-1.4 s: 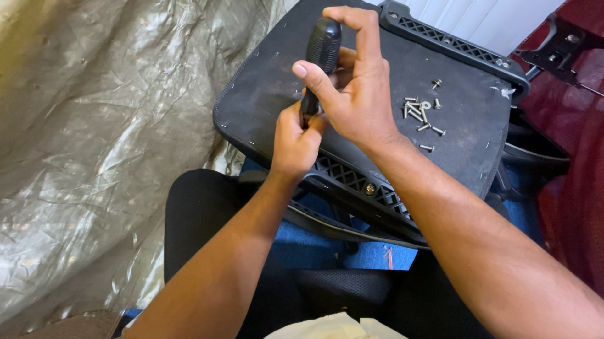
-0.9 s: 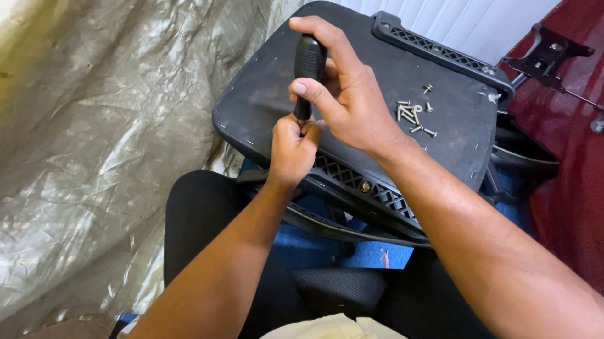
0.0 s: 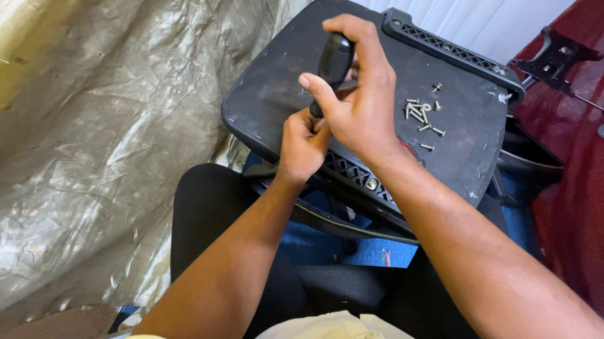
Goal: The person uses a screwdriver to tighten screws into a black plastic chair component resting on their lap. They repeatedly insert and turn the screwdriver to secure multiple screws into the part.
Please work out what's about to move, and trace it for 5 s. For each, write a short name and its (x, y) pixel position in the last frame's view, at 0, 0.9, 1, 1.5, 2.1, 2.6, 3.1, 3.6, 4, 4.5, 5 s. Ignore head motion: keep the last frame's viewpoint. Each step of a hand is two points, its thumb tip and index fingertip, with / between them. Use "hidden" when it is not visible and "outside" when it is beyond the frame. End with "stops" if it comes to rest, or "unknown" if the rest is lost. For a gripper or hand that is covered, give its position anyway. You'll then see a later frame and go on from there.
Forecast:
black-handled screwdriver: (327, 85) (416, 99) (420, 100) (422, 108) (401, 103) (408, 106) (416, 109) (426, 114) (422, 113) (421, 113) (432, 121)
left hand: (335, 117)/(324, 132) (370, 145)/(380, 131) (373, 151)/(384, 133) (371, 154)/(379, 143) (364, 155)/(374, 143) (356, 158)/(371, 143) (351, 180)/(364, 143) (353, 193)/(359, 146) (351, 194)/(365, 150) (349, 192)/(362, 148) (368, 194)/(373, 161)
right hand: (304, 78)/(331, 36) (413, 90)/(463, 24) (416, 86)/(467, 28) (425, 96)/(473, 38) (388, 92)/(416, 35) (417, 97)/(457, 13) (402, 93)/(462, 23) (431, 108)/(501, 17) (423, 104)/(468, 28) (433, 109)/(467, 21) (439, 115)/(477, 26)

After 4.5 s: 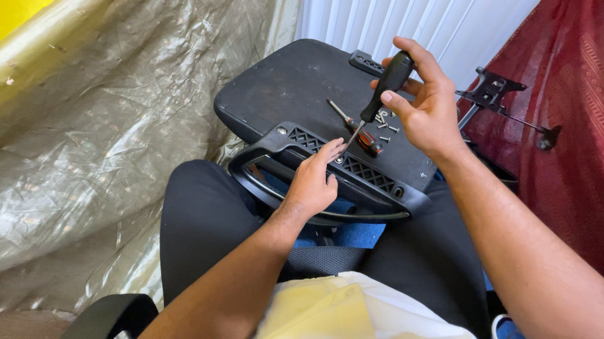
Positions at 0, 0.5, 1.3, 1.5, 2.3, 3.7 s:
black-handled screwdriver: (377, 102) (384, 104) (387, 109) (385, 107) (385, 103) (373, 99)
left hand: (332, 175)/(341, 139) (347, 173)/(349, 146) (347, 167)/(350, 148) (347, 167)/(351, 148) (348, 167)/(352, 145) (347, 167)/(350, 142)
right hand: (385, 100)/(396, 43) (388, 100)/(401, 44) (390, 105)/(412, 54) (386, 104)/(406, 52) (383, 100)/(399, 45) (363, 88)/(377, 38)

